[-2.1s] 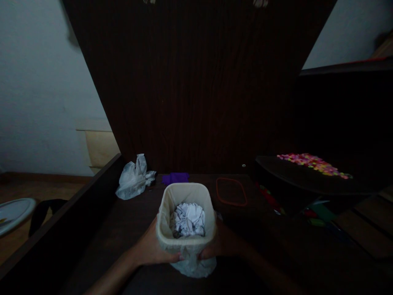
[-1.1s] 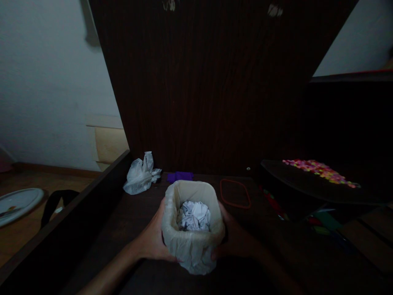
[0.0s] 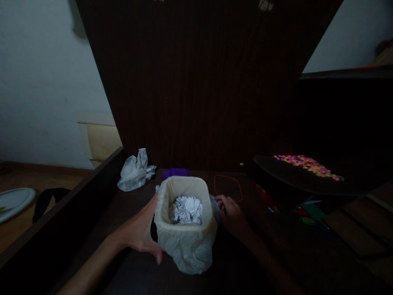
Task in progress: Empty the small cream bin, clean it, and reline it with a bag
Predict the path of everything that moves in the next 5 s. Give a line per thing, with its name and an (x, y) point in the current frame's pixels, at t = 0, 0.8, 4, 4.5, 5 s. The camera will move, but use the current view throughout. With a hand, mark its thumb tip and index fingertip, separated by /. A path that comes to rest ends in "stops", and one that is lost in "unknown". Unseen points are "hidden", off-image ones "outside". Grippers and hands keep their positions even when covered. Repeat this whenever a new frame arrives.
white plastic bin liner with crumpled paper: (187, 230) (181, 229) (166, 234) (173, 238) (184, 201)
left hand: (161, 267)/(168, 189) (151, 204)/(150, 182) (132, 223)/(141, 219) (116, 240)/(134, 226) (133, 202)/(135, 174)
right hand: (222, 211)/(214, 203) (211, 209)/(211, 211) (208, 218)/(200, 242) (228, 221)/(223, 220) (250, 200)/(232, 174)

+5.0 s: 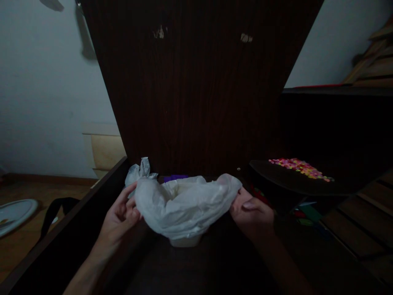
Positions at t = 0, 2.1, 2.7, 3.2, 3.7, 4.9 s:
white plastic bin liner with crumpled paper: (185, 205) (187, 181) (189, 180) (191, 175) (199, 182) (201, 181)
right hand: (243, 203)/(227, 179) (203, 175)/(200, 171) (184, 178)/(183, 167) (203, 167)/(202, 163) (191, 174)/(194, 160) unknown

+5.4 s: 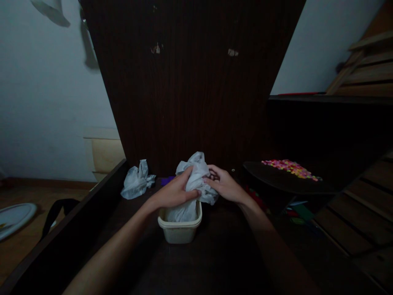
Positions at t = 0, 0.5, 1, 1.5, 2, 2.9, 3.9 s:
white plastic bin liner with crumpled paper: (192, 187) (197, 189) (196, 194) (194, 192) (192, 194) (189, 191) (191, 195)
left hand: (199, 192)/(200, 170) (194, 195)/(197, 170) (198, 196)/(206, 171) (188, 193)/(201, 177) (184, 197)/(195, 190) (196, 182)/(194, 189) (200, 187)/(194, 198)
right hand: (202, 180)/(200, 173) (225, 174)/(221, 163) (196, 195)/(187, 161) (214, 181)/(203, 176) (226, 179)/(222, 181) (214, 182)/(206, 159) (227, 179)/(218, 180)

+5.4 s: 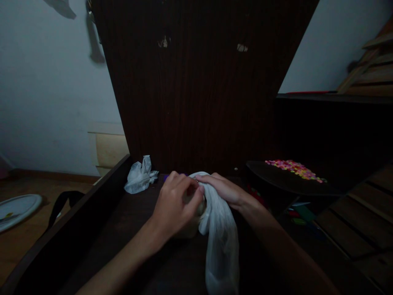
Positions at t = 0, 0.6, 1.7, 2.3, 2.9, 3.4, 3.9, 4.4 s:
white plastic bin liner with crumpled paper: (212, 215) (197, 205) (202, 212) (187, 198) (183, 192) (185, 190) (186, 192) (187, 192)
left hand: (201, 187)/(199, 194) (222, 214)/(223, 197) (225, 234)/(223, 232) (170, 202)/(177, 203) (182, 168)/(179, 157) (173, 169)/(172, 142) (189, 176)/(190, 168) (193, 173)/(183, 165)

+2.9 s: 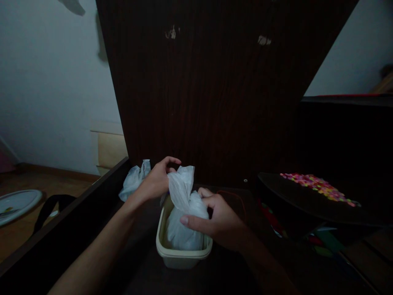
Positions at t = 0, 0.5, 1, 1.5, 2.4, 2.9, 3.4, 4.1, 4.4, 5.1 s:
white plastic bin liner with crumpled paper: (184, 213) (186, 211) (188, 213) (189, 213) (190, 216) (190, 219) stops
left hand: (184, 180)/(181, 165) (173, 183)/(173, 149) (193, 193)/(194, 181) (198, 188)/(186, 176) (200, 188)/(199, 188) (201, 204)/(206, 196) (198, 198)/(202, 198) (205, 206)/(197, 188) (202, 197)/(196, 177) (201, 194)/(207, 192)
right hand: (183, 220)/(197, 227) (195, 199)/(195, 211) (194, 198)/(196, 209) (189, 203)/(194, 217) (198, 208)/(188, 212) (203, 205)/(201, 210) (207, 198)/(208, 191) (208, 193)/(202, 180) (210, 192)/(202, 186) (208, 195)/(205, 204)

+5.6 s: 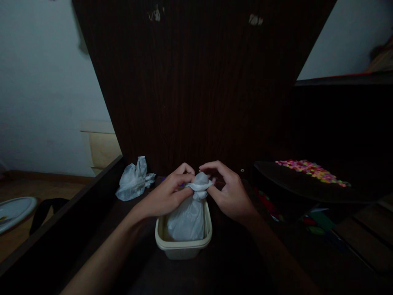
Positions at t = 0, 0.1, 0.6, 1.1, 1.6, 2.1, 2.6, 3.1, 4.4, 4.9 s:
left hand: (196, 189)/(198, 196) (196, 190)/(197, 198) (197, 189)/(200, 195) (195, 187)/(200, 179) (201, 193)/(206, 198) (200, 193)/(205, 183) (195, 183)/(205, 165) (199, 187)/(204, 177) (201, 207)/(197, 204) (209, 203)/(201, 185)
right hand: (208, 183)/(199, 175) (206, 183)/(198, 180) (209, 181)/(203, 187) (208, 185)/(204, 194) (208, 184)/(207, 182) (203, 183)/(207, 177) (207, 177)/(206, 174) (202, 183)/(200, 182) (223, 168)/(217, 173) (226, 167)/(220, 174)

